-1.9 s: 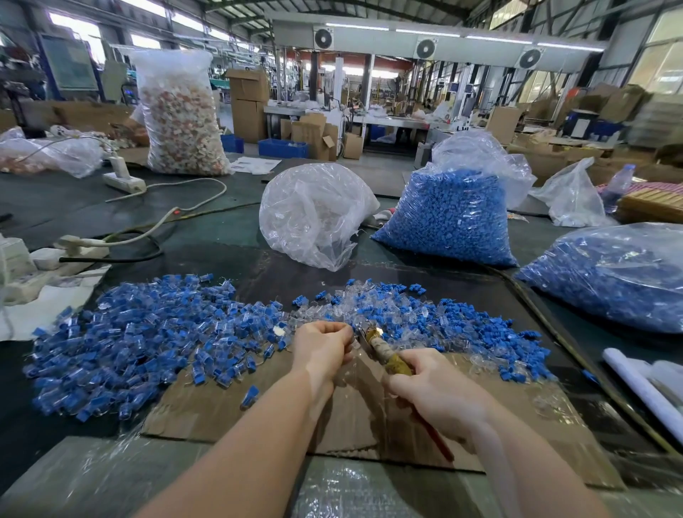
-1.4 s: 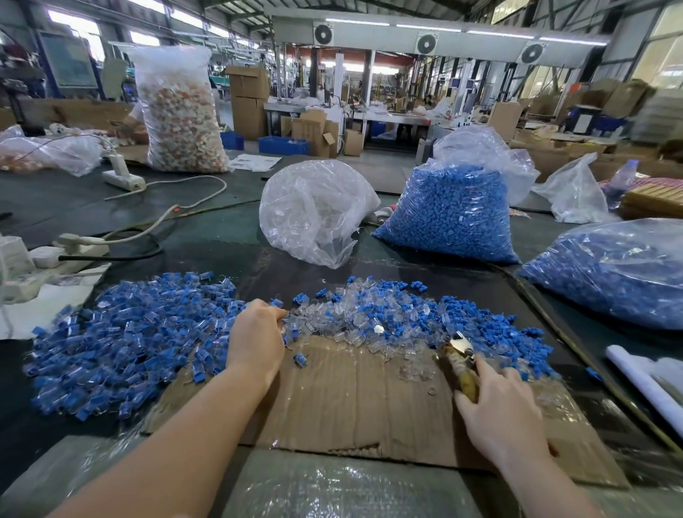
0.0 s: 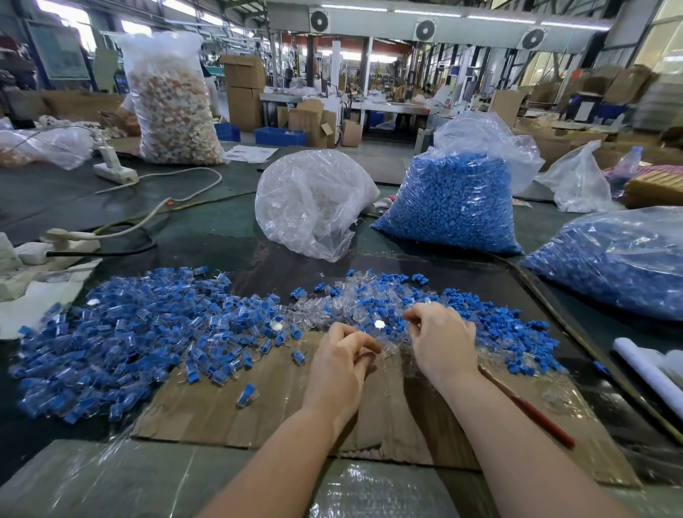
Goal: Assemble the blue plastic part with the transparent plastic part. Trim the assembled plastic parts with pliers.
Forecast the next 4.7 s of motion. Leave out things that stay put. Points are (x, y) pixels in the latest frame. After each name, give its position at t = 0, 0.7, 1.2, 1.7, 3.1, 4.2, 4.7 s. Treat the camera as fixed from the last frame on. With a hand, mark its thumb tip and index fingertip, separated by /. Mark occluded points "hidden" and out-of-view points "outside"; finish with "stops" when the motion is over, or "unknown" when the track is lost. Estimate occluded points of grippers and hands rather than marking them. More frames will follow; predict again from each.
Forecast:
pliers with red and yellow handles: (494, 382) (494, 382) (494, 382) (494, 382) (494, 382) (396, 366) (381, 356)
small blue plastic part: hidden hidden (380, 345) (379, 353) (376, 352) (360, 324) (343, 320)
small transparent plastic part: hidden hidden (371, 349) (370, 348) (374, 349) (357, 323) (340, 318)
left hand: (374, 349)/(382, 340) (374, 343)/(379, 338) (368, 348)/(376, 344) (367, 346)/(373, 343) (372, 350)/(377, 344) (354, 324)/(358, 318) (337, 319)/(341, 315)
right hand: (409, 313)/(402, 309) (382, 298)/(381, 293) (389, 349)/(384, 347) (378, 364)/(386, 372) (376, 355)/(375, 338) (386, 352)/(394, 367) (383, 377)/(373, 373)

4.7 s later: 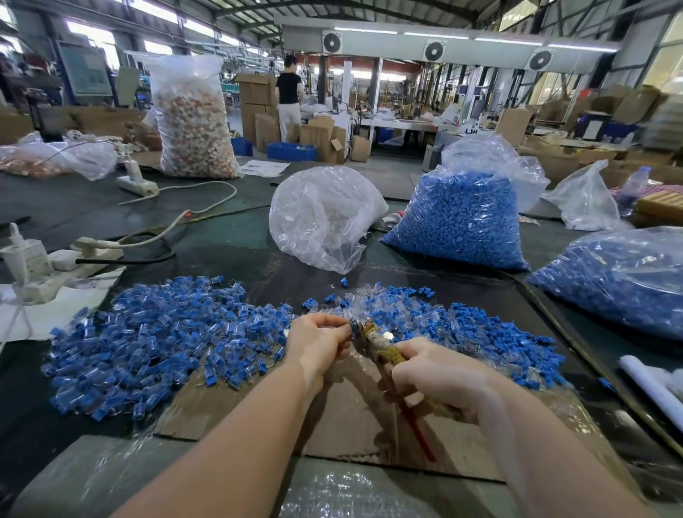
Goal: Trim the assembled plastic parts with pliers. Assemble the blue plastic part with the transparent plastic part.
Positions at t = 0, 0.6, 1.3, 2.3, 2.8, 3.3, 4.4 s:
pliers with red and yellow handles: (391, 363) (397, 362) (478, 382) (489, 388) stops
left hand: (348, 328)/(351, 325) (350, 327)/(354, 321) (336, 332)/(343, 318) (368, 350)/(371, 339) (366, 348)/(372, 345) (367, 349)/(372, 350) (368, 350)/(379, 352)
right hand: (392, 384)/(383, 380) (380, 371)/(380, 371) (454, 376)/(487, 349) (382, 319)/(379, 321) (383, 317)/(380, 318) (382, 355)/(381, 358) (374, 365)/(370, 350)

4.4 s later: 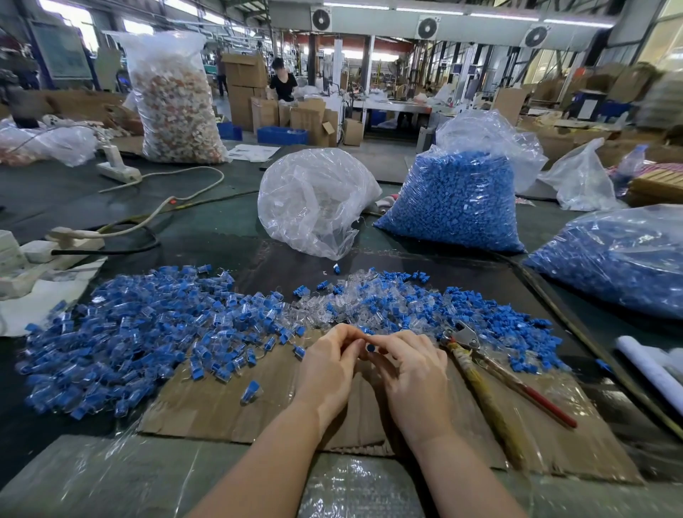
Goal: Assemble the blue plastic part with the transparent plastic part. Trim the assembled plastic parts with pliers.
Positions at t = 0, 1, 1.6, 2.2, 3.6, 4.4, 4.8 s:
pliers with red and yellow handles: (489, 382) (476, 370) (418, 356) (403, 358) (475, 370) (495, 379) (495, 379)
small blue plastic part: (370, 347) (373, 339) (374, 325) (362, 324) hidden hidden hidden
small transparent plastic part: (366, 343) (369, 337) (370, 324) (359, 323) hidden hidden hidden
left hand: (361, 338)/(372, 340) (367, 337)/(371, 334) (369, 325)/(371, 321) (356, 321)/(359, 319) (312, 309)/(320, 301) (350, 329)/(361, 321) (356, 337)/(361, 332)
right hand: (367, 353)/(363, 338) (452, 370)/(486, 355) (408, 347)/(417, 372) (396, 364)/(399, 371) (452, 363)/(480, 335) (399, 312)/(395, 309) (397, 310)/(395, 312)

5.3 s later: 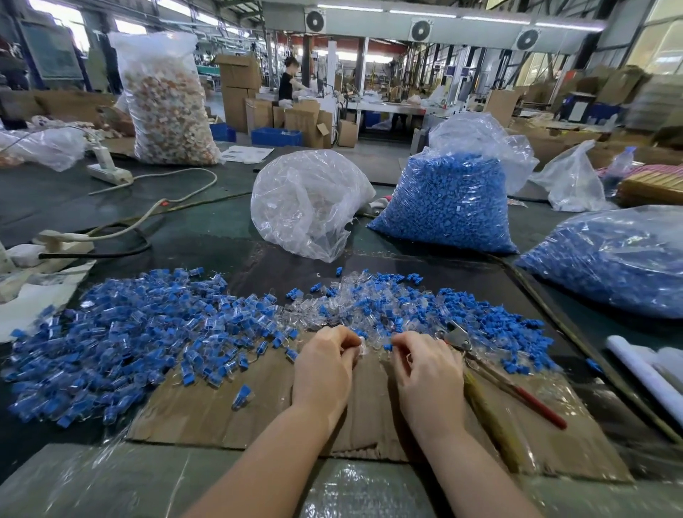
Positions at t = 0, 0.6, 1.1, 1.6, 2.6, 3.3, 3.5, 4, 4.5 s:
pliers with red and yellow handles: (486, 380) (486, 380) (486, 380) (486, 380) (486, 380) (454, 346) (414, 357) (401, 369) (397, 363)
small blue plastic part: (388, 347) (374, 351) (374, 356) (373, 358) (371, 352) (372, 332) (369, 326) (358, 332) (357, 328)
small transparent plastic part: (362, 345) (362, 341) (368, 351) (370, 355) (367, 349) (369, 331) (366, 325) (355, 331) (353, 327)
left hand: (358, 341)/(365, 341) (363, 357)/(364, 337) (365, 353)/(373, 348) (367, 356)/(373, 349) (365, 350)/(367, 346) (367, 336)/(368, 330) (363, 333)/(362, 326) (352, 332)/(352, 326) (349, 332)/(349, 326)
right hand: (393, 349)/(391, 349) (379, 356)/(383, 364) (373, 362)/(374, 355) (371, 364)/(377, 364) (395, 342)/(403, 328) (438, 339)/(450, 361) (404, 349)/(421, 376) (402, 389)/(395, 387) (400, 377)/(392, 379)

